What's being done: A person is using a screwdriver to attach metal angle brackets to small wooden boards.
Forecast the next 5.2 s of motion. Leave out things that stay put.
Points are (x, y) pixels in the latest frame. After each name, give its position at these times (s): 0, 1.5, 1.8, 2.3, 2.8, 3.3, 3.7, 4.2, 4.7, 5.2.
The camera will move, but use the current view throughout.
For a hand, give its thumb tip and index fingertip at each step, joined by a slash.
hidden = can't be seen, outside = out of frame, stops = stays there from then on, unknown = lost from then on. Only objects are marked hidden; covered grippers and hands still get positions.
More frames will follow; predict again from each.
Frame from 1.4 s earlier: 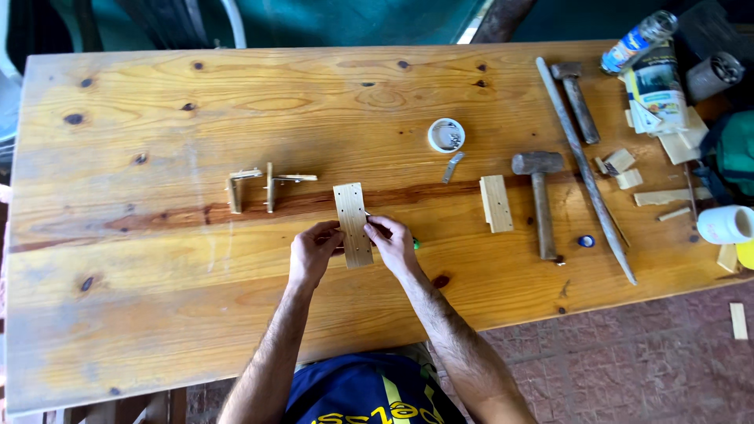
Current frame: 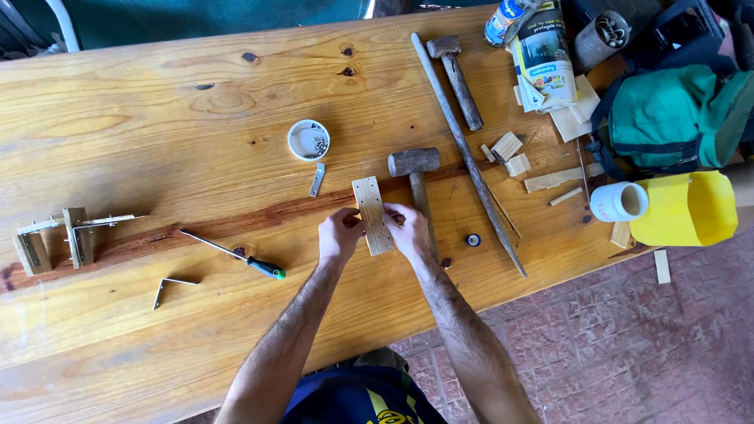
small wooden board with drilled holes: (372, 216) (388, 201) stops
metal angle bracket: (167, 284) (167, 284) (167, 284) (172, 282) (176, 281) (178, 273) (194, 269) (272, 239) (312, 199) (321, 182)
left hand: (364, 225)/(359, 211) (311, 228)/(311, 219) (268, 242)/(269, 234) (195, 269)/(194, 260) (178, 282)/(166, 277) (181, 283)/(180, 275) (205, 273)/(204, 262) (278, 242)/(278, 226) (315, 213)/(315, 193) (324, 204)/(318, 192)
right hand: (383, 215)/(384, 204) (338, 223)/(336, 220) (299, 234)/(296, 232) (238, 264)/(235, 260) (206, 286)/(204, 274) (195, 277)/(196, 272) (204, 263)/(206, 256) (281, 224)/(282, 221) (326, 183)/(327, 180) (327, 168)/(329, 165)

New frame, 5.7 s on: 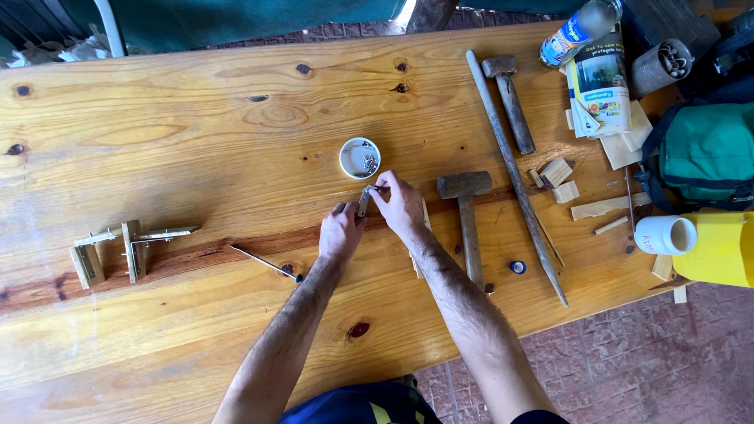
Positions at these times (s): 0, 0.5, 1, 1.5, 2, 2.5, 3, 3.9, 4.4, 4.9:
left hand: (365, 220)/(358, 209) (362, 218)/(355, 208) (362, 219)/(354, 210) (367, 220)/(357, 215) (367, 219)/(357, 215) (364, 219)/(358, 216) (362, 217)/(358, 215) (366, 218)/(355, 215) (358, 223)/(351, 223) (294, 252)/(293, 250)
right hand: (370, 190)/(377, 183) (369, 189)/(368, 183) (368, 189)/(365, 183) (366, 189)/(364, 183) (367, 189)/(364, 182) (367, 189)/(365, 183) (367, 187)/(366, 181) (368, 188)/(367, 180) (372, 204)/(373, 199) (309, 252)/(309, 249)

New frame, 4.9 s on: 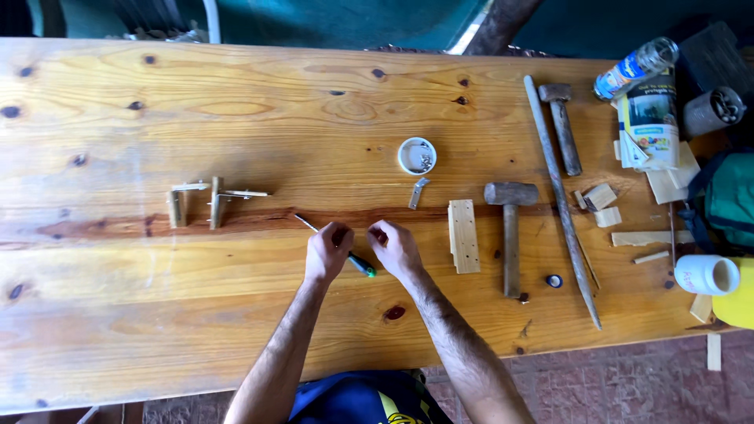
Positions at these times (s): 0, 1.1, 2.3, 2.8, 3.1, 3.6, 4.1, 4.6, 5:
screwdriver with green and black handle: (351, 256) (351, 256) (351, 256) (351, 256) (341, 251) (346, 258) (329, 273) (314, 278) (307, 277)
wooden boards joined by a metal bracket: (224, 199) (222, 202) (258, 257) (278, 264) (277, 269) (270, 272) (264, 261) (248, 251) (246, 253)
left hand: (352, 234)/(350, 233) (233, 221)/(211, 201) (259, 252)/(251, 233) (288, 261)/(269, 235) (285, 262)/(267, 245) (291, 272)/(277, 260) (273, 256)/(264, 243) (264, 244)/(263, 245) (257, 249)/(260, 250)
right hand: (367, 234)/(367, 231) (246, 207)/(240, 183) (266, 254)/(271, 242) (334, 270)/(341, 253) (348, 271)/(353, 259) (353, 272)/(358, 263) (335, 281)/(341, 279) (321, 286)/(326, 281) (314, 285)/(318, 277)

